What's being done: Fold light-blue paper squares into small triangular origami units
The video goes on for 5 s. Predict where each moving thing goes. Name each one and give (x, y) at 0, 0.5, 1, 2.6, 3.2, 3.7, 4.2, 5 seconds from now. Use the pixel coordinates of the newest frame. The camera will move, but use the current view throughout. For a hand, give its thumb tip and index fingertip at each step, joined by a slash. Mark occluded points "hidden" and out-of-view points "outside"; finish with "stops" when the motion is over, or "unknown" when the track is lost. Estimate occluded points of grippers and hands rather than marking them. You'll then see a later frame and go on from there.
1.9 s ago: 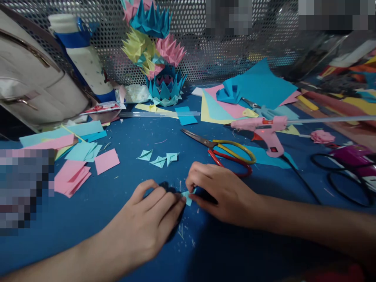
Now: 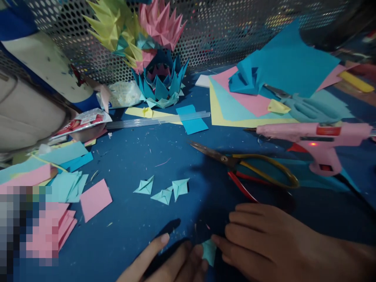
folded light-blue origami unit: (209, 251) (207, 252) (204, 240) (173, 212) stops
light-blue paper square: hidden hidden hidden (68, 184) (51, 187) (10, 182) (90, 236) hidden
right hand: (234, 250)/(219, 252) (227, 256)/(210, 242) outside/(207, 261) (220, 262)/(197, 256) (219, 260)/(197, 255) (220, 262)/(195, 256) (222, 269)/(195, 262) unknown

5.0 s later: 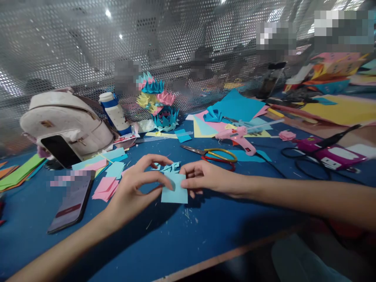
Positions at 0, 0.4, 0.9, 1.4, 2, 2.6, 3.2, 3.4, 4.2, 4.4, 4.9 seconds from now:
light-blue paper square: (175, 189) (182, 188) (182, 198) (179, 201) stops
left hand: (162, 179)/(172, 189) (173, 190)/(176, 193) (178, 199)/(176, 205) (176, 217)/(179, 208) (170, 216)/(172, 211) (168, 216)/(170, 207) (169, 217)/(172, 206) (170, 218)/(175, 207) (171, 221)/(177, 210) (171, 222)/(178, 210) (176, 230)/(179, 211)
right hand: (176, 188)/(180, 187) (181, 186)/(193, 189) (180, 193)/(184, 195) (182, 197)/(182, 196) (185, 206)/(181, 206) (185, 207)/(181, 208) (185, 207)/(182, 209) (184, 206)/(181, 208) (185, 207)/(180, 208) (185, 207)/(181, 208) (185, 214)/(177, 203)

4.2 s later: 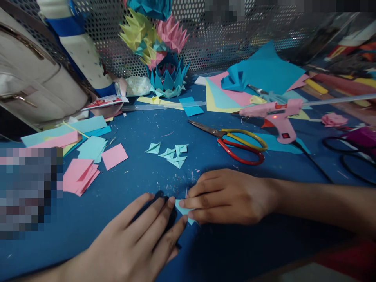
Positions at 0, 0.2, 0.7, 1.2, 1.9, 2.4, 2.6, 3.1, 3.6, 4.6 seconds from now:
left hand: (180, 245)/(186, 218) (180, 246)/(187, 219) (186, 257)/(189, 220) (178, 262)/(188, 218) (182, 255)/(192, 228) (180, 242)/(189, 222) (170, 227)/(191, 215) (168, 222)/(180, 215) (160, 224)/(177, 213) (173, 251)/(187, 225)
right hand: (200, 221)/(191, 216) (200, 220)/(191, 215) (201, 232)/(187, 210) (187, 234)/(170, 201) (223, 216)/(211, 201) (185, 200)/(195, 199) (186, 208)/(206, 210) (198, 199)/(187, 198) (207, 211)/(189, 213) (209, 212)/(191, 213)

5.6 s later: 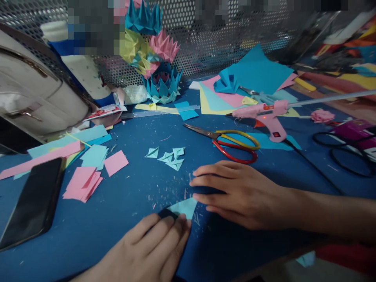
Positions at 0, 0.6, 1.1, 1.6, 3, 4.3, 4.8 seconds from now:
light-blue paper square: (184, 208) (181, 214) (180, 211) (184, 215) (182, 197) (182, 217) (181, 214)
left hand: (193, 276)/(190, 229) (194, 278)/(189, 229) outside/(190, 228) (180, 259)/(183, 232) (158, 204)/(179, 202) (163, 218)/(176, 216) (153, 238)/(174, 224)
right hand: (208, 207)/(196, 200) (188, 220)/(170, 207) (199, 214)/(182, 202) (192, 224)/(194, 197) (190, 193)/(204, 197) (191, 212)/(179, 213) (196, 222)/(183, 216)

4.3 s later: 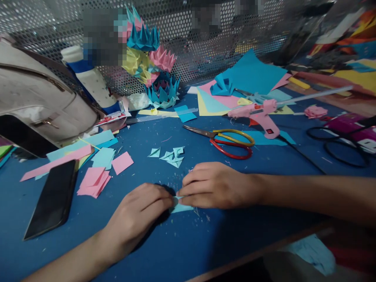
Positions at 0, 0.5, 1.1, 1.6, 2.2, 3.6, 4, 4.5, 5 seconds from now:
light-blue paper square: (182, 206) (181, 204) (182, 204) (175, 206) (178, 205) (178, 202) (176, 201) (178, 200) (171, 205)
left hand: (164, 206)/(177, 205) (156, 224)/(176, 214) (165, 223)/(182, 211) (170, 232)/(182, 212) (177, 216)/(176, 200) (158, 211)/(171, 202) (157, 212)/(172, 206) (167, 217)/(176, 206) (164, 226)/(177, 208)
right hand: (190, 201)/(180, 203) (194, 210)/(183, 206) (194, 215)/(182, 205) (176, 210)/(165, 200) (190, 209)/(198, 200) (190, 208)/(180, 202) (191, 203)/(181, 201) (191, 205)/(181, 200) (177, 209)/(164, 198)

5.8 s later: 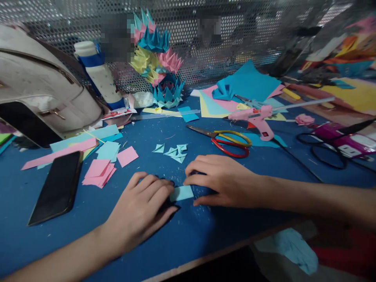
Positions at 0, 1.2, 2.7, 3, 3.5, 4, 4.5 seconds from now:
light-blue paper square: (182, 193) (193, 197) (195, 194) (195, 194) (195, 196) (194, 196) (196, 198)
left hand: (176, 203)/(176, 194) (179, 201)/(187, 198) (186, 217)/(190, 197) (186, 216)/(191, 197) (187, 219)/(194, 192) (186, 221)/(195, 193) (182, 215)/(195, 201)
right hand: (192, 204)/(187, 186) (187, 186)/(196, 188) (200, 183)/(193, 187) (199, 183)/(193, 187) (197, 189)/(188, 185) (204, 189)/(204, 187) (193, 188)/(196, 187)

